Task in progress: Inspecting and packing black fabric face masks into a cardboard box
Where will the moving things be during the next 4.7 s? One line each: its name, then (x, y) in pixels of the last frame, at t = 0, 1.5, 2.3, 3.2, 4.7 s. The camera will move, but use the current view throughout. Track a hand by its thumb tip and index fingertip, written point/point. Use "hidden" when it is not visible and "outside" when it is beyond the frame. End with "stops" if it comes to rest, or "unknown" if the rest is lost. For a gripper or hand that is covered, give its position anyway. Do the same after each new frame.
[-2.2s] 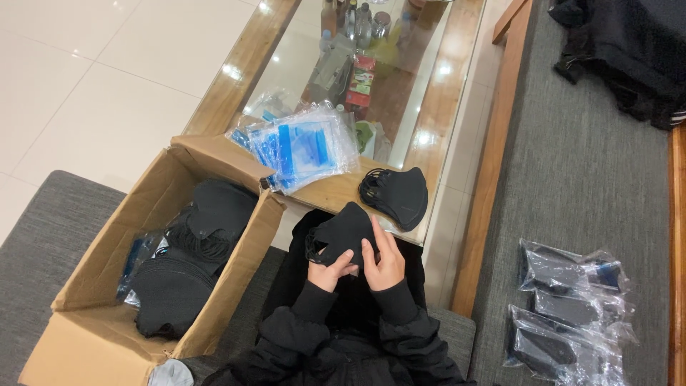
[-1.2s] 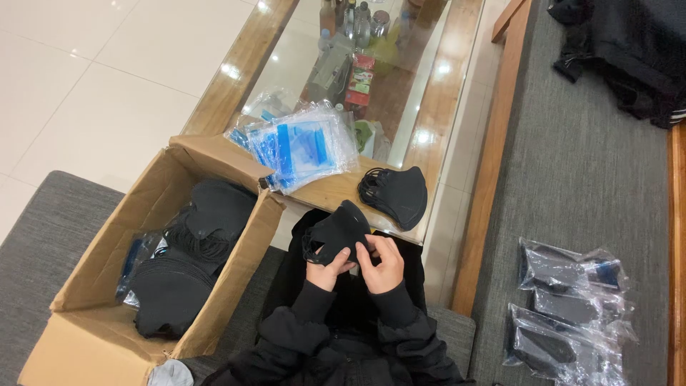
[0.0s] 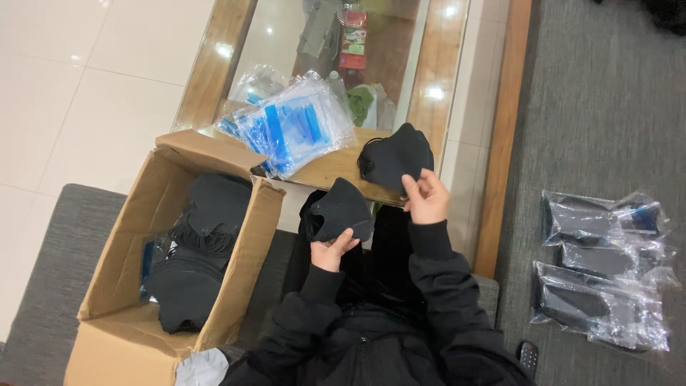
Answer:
left hand: (352, 224)/(347, 225) (357, 223)/(353, 228) stops
right hand: (409, 178)/(413, 173) (415, 173)/(429, 158) (389, 199)/(391, 185) (374, 214)/(376, 199) (369, 220)/(366, 216)

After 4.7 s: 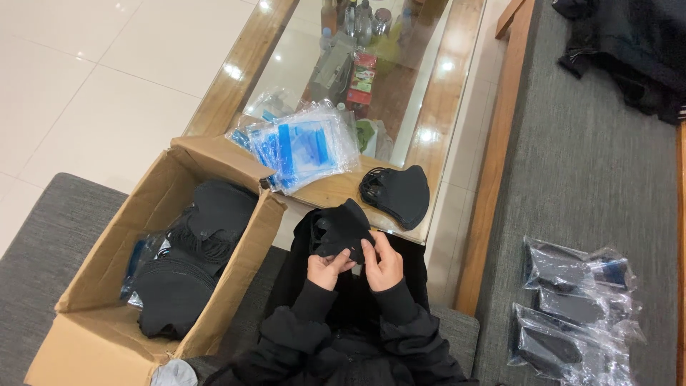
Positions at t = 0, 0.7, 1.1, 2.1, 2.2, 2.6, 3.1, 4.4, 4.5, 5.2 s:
black fabric face mask: (347, 226) (398, 189) (398, 192) (402, 188) (401, 188) (400, 188) (399, 190) hidden hidden hidden
right hand: (367, 241)/(364, 237) (410, 203)/(421, 196) (415, 205)/(428, 195) (418, 202)/(431, 187) (417, 203)/(430, 188) (413, 203)/(424, 191) (414, 206)/(429, 192) (367, 242)/(375, 218) (367, 241)/(370, 223) (357, 246)/(355, 239)

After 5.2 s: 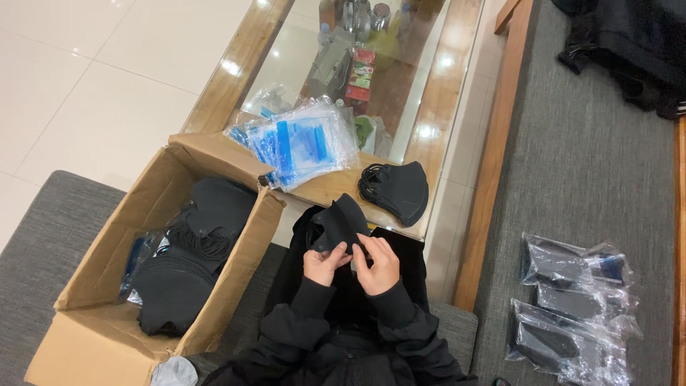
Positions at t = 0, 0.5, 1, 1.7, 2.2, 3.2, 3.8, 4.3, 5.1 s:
black fabric face mask: (345, 221) (344, 223) (383, 183) (403, 186) (401, 188) hidden hidden hidden hidden
right hand: (356, 243)/(354, 237) (363, 241)/(362, 237) (396, 204)/(401, 200) (419, 201)/(433, 186) (415, 202)/(427, 188) (375, 235)/(380, 217) (373, 237)/(375, 216) (365, 240)/(370, 232) (360, 241)/(356, 237)

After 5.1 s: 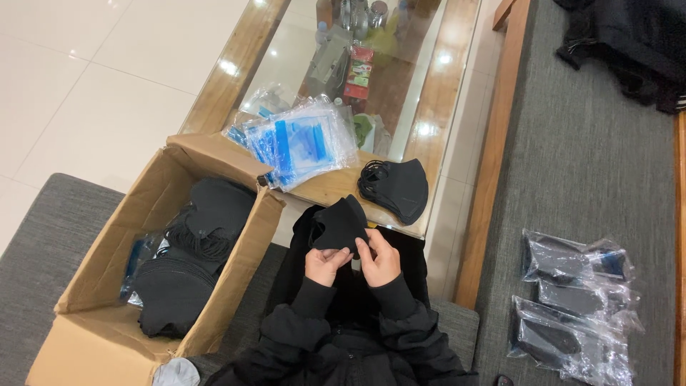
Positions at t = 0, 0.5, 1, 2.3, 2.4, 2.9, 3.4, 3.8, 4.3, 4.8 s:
small bunch of black face masks: (340, 226) (339, 232) (338, 226) (355, 207) (354, 208) (355, 205) (342, 202) (339, 201) (341, 203) (353, 199)
black fabric face mask: (344, 222) (353, 210) (399, 177) (401, 180) (401, 180) (398, 181) (398, 181) (398, 181) (398, 181) hidden
left hand: (350, 249)/(347, 249) (339, 249)/(336, 244) (339, 247)/(333, 241) (354, 226)/(349, 222) (352, 228)/(347, 222) (356, 223)/(352, 218) (343, 219)/(339, 214) (339, 220)/(335, 215) (341, 223)/(338, 216) (357, 219)/(354, 216)
right hand: (360, 240)/(357, 235) (368, 218)/(372, 208) (414, 192)/(424, 183) (413, 194)/(422, 181) (412, 193)/(420, 181) (411, 192)/(416, 181) (409, 191)/(415, 178) (409, 192)/(414, 178) (416, 191)/(422, 178) (370, 217)/(369, 215)

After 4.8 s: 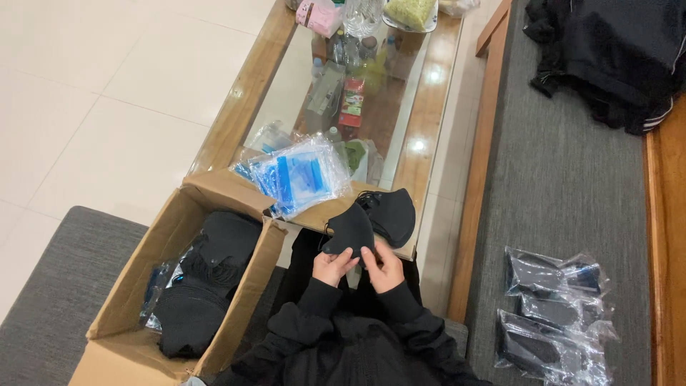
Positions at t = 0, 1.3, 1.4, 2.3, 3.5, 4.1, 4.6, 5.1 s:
small bunch of black face masks: (349, 231) (393, 211) (393, 212) hidden hidden hidden hidden hidden
thick stack of black face masks: (389, 214) (389, 214) (389, 214) (386, 213) (373, 223) stops
left hand: (353, 247)/(351, 245) (338, 259)/(337, 246) (338, 260)/(337, 246) (348, 260)/(348, 248) (353, 241)/(350, 221) (370, 220)/(374, 206) (370, 230)/(377, 202) (374, 231)/(382, 204)
right hand: (364, 247)/(364, 245) (406, 225)/(409, 224) (405, 226)/(411, 223) (396, 222)/(417, 206) (380, 232)/(405, 210) (376, 232)/(390, 212) (377, 233)/(385, 215) (384, 234)/(389, 215)

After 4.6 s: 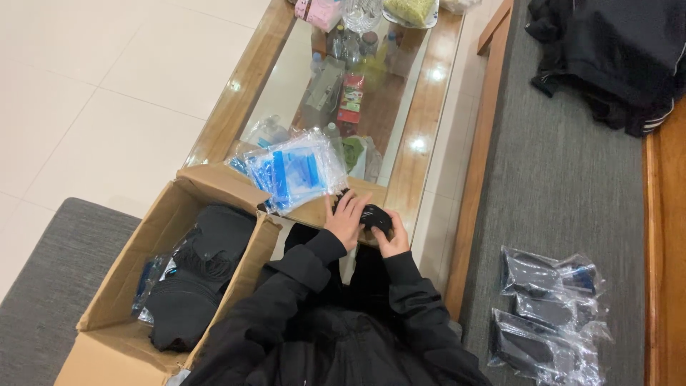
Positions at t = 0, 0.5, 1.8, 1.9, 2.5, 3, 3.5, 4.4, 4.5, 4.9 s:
left hand: (364, 224)/(371, 195) (367, 225)/(376, 198) (362, 225)/(375, 205) (361, 224)/(377, 203) (363, 224)/(379, 198) (360, 223)/(378, 198) (363, 222)/(378, 197) (369, 222)/(365, 209) (368, 216)/(367, 211) (365, 208)/(359, 207)

